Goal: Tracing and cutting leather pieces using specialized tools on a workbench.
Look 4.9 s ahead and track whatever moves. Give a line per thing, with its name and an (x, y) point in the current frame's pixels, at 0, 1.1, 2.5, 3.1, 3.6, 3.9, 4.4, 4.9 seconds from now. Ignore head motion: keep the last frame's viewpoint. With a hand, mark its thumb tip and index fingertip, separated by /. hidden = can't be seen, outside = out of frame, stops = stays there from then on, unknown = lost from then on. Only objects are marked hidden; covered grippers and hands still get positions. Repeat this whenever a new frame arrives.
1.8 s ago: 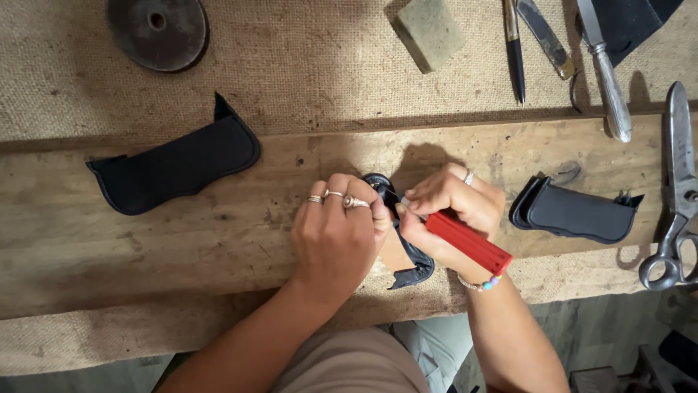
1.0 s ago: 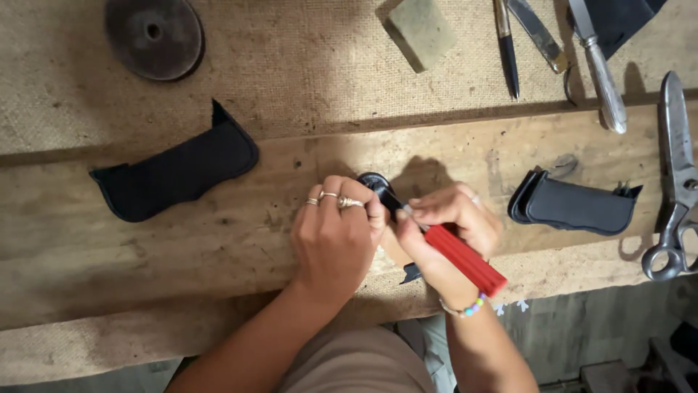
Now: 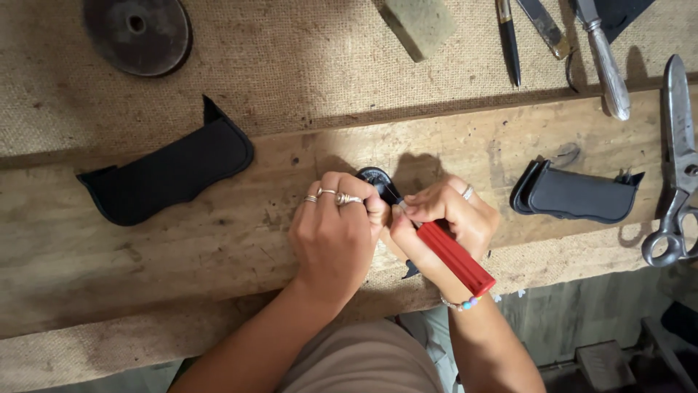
red-handled craft knife: (445, 249) (465, 239) (466, 268) (476, 263) (495, 267) (427, 302) (422, 304) (536, 283)
tan leather piece with black edging: (389, 227) (386, 227) (391, 222) (394, 222) (395, 226) (393, 228) (391, 231) (400, 239)
left hand: (353, 187)/(363, 204) (343, 189)/(353, 214) (353, 181)/(362, 203) (351, 184)/(359, 202) (359, 185)/(363, 202) (375, 197)/(373, 200) (382, 250)/(366, 247) (415, 220)/(386, 225)
right hand: (399, 204)/(411, 218) (408, 204)/(426, 208) (412, 227)/(428, 237) (423, 227)/(436, 239) (438, 255)/(438, 259) (414, 273)/(393, 252) (399, 275)/(393, 259) (492, 246)/(498, 238)

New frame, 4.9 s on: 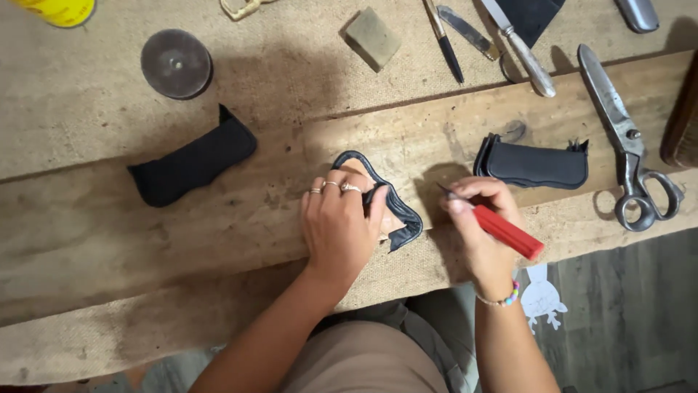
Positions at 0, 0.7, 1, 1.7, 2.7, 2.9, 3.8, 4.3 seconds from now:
red-handled craft knife: (496, 226) (440, 217) (439, 218) (431, 228) (434, 236) (429, 241) (459, 238) (461, 221)
tan leather piece with black edging: (376, 203) (370, 195) (370, 189) (369, 185) (370, 190) (370, 193) stops
left hand: (387, 185)/(364, 192) (376, 186)/(368, 198) (378, 181)/(369, 195) (377, 177)/(369, 194) (377, 181)/(371, 195) (375, 185)/(367, 195) (373, 187)/(367, 186) (395, 194)/(386, 191)
right hand: (453, 199)/(460, 195) (396, 200)/(411, 204) (398, 195)/(417, 206) (394, 195)/(408, 211) (406, 199)/(415, 218) (396, 205)/(408, 220) (414, 208)/(432, 219) (417, 187)/(433, 196)

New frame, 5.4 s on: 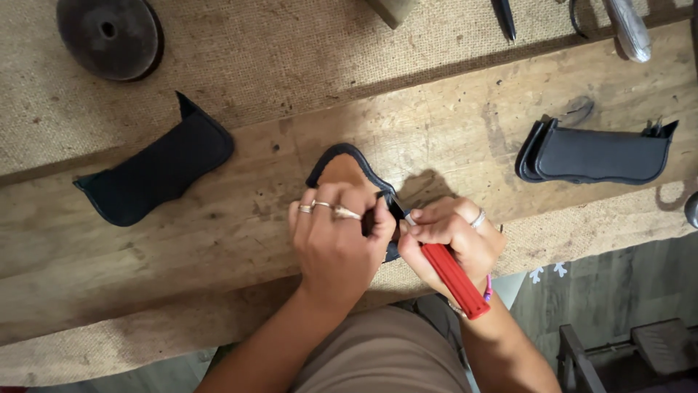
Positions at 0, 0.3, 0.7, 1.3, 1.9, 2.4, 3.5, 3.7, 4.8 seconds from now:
red-handled craft knife: (446, 269) (448, 268) (454, 268) (462, 263) (446, 267) (445, 274) (454, 280) (457, 281) (470, 285)
left hand: (374, 197)/(366, 208) (370, 202)/(383, 200) (382, 250)/(394, 231) (377, 244)/(390, 218) (381, 240)/(394, 211) (383, 242)/(394, 212) (387, 237)/(394, 214) (384, 236)/(390, 218) (386, 236)/(388, 219)
right hand: (405, 222)/(415, 238) (409, 223)/(417, 238) (411, 224)/(421, 232) (409, 223)/(427, 238) (412, 210)/(420, 242) (409, 217)/(421, 244) (411, 224)/(429, 251) (413, 226)/(432, 253) (424, 233)/(441, 258)

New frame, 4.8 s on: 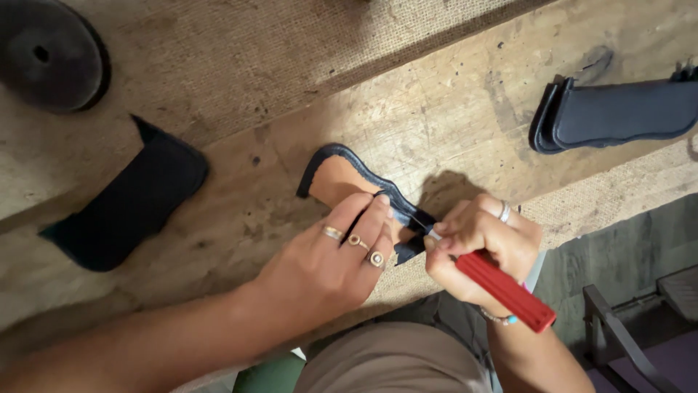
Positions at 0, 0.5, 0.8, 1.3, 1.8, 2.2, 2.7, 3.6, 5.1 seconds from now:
red-handled craft knife: (491, 281) (444, 303) (442, 302) (432, 286) (440, 285) (460, 250) (433, 253) (576, 266) (471, 226)
tan leather piece with black edging: (364, 203) (368, 211) (358, 217) (354, 229) (332, 205) (332, 195) (329, 192) (332, 195) (328, 190)
left hand: (390, 240)/(389, 221) (380, 226)/(357, 196) (381, 234)/(371, 233) (382, 256)/(376, 253) (358, 222)/(320, 201) (366, 182)/(339, 189) (371, 199)/(359, 193) (382, 182)/(350, 195) (360, 186)/(350, 212)
right hand: (431, 229)/(455, 254) (412, 277)/(404, 260) (406, 277)/(404, 257) (391, 267)/(399, 232) (379, 269)/(392, 219) (429, 213)/(419, 201) (420, 217)/(395, 194) (561, 269)/(508, 205) (403, 196)/(426, 214)

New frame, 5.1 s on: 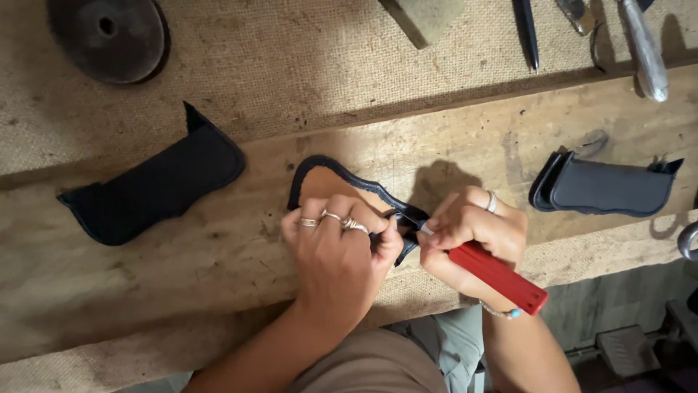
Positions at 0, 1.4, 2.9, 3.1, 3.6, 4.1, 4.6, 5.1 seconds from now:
red-handled craft knife: (483, 269) (494, 286) (467, 303) (434, 299) (457, 278) (524, 265) (509, 280) (499, 272)
tan leather piece with black edging: (358, 210) (362, 211) (361, 225) (360, 220) (355, 224) (353, 218) (354, 214) (358, 212)
left hand: (388, 212)/(375, 234) (388, 213)/(375, 230) (409, 263)/(393, 263) (406, 242)/(394, 216) (412, 238)/(393, 213) (409, 217)/(407, 226) (409, 211)/(405, 229) (412, 207)/(406, 228)
right hand: (424, 229)/(443, 250) (436, 238)/(460, 261) (433, 272)/(429, 258) (385, 283)/(409, 263) (410, 258)/(422, 243) (451, 234)/(478, 227) (450, 226)/(470, 250) (435, 222)/(459, 247)

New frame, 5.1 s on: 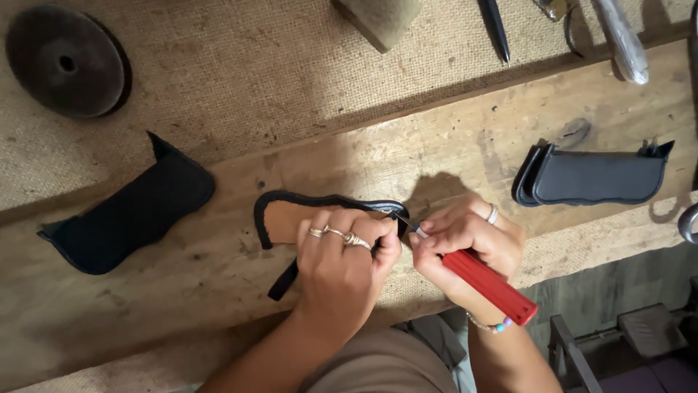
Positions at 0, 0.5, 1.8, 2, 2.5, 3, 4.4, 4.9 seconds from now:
red-handled craft knife: (477, 276) (467, 290) (464, 300) (463, 300) (460, 305) (470, 306) (445, 279) (525, 254)
tan leather piece with black edging: (330, 224) (331, 223) (334, 224) (335, 223) (334, 224) (335, 226) (331, 257) (325, 266)
left hand: (385, 215)/(380, 237) (390, 213)/(383, 229) (396, 221)/(386, 229) (396, 223)/(386, 230) (395, 223)/(385, 227) (393, 223)/(386, 230) (356, 232)/(346, 227) (369, 232)/(367, 223)
right hand: (411, 228)/(435, 252) (413, 230)/(432, 261) (409, 240)/(429, 265) (409, 239)/(429, 265) (410, 242)/(428, 268) (411, 240)/(432, 272) (411, 248)/(401, 227) (448, 239)/(485, 237)

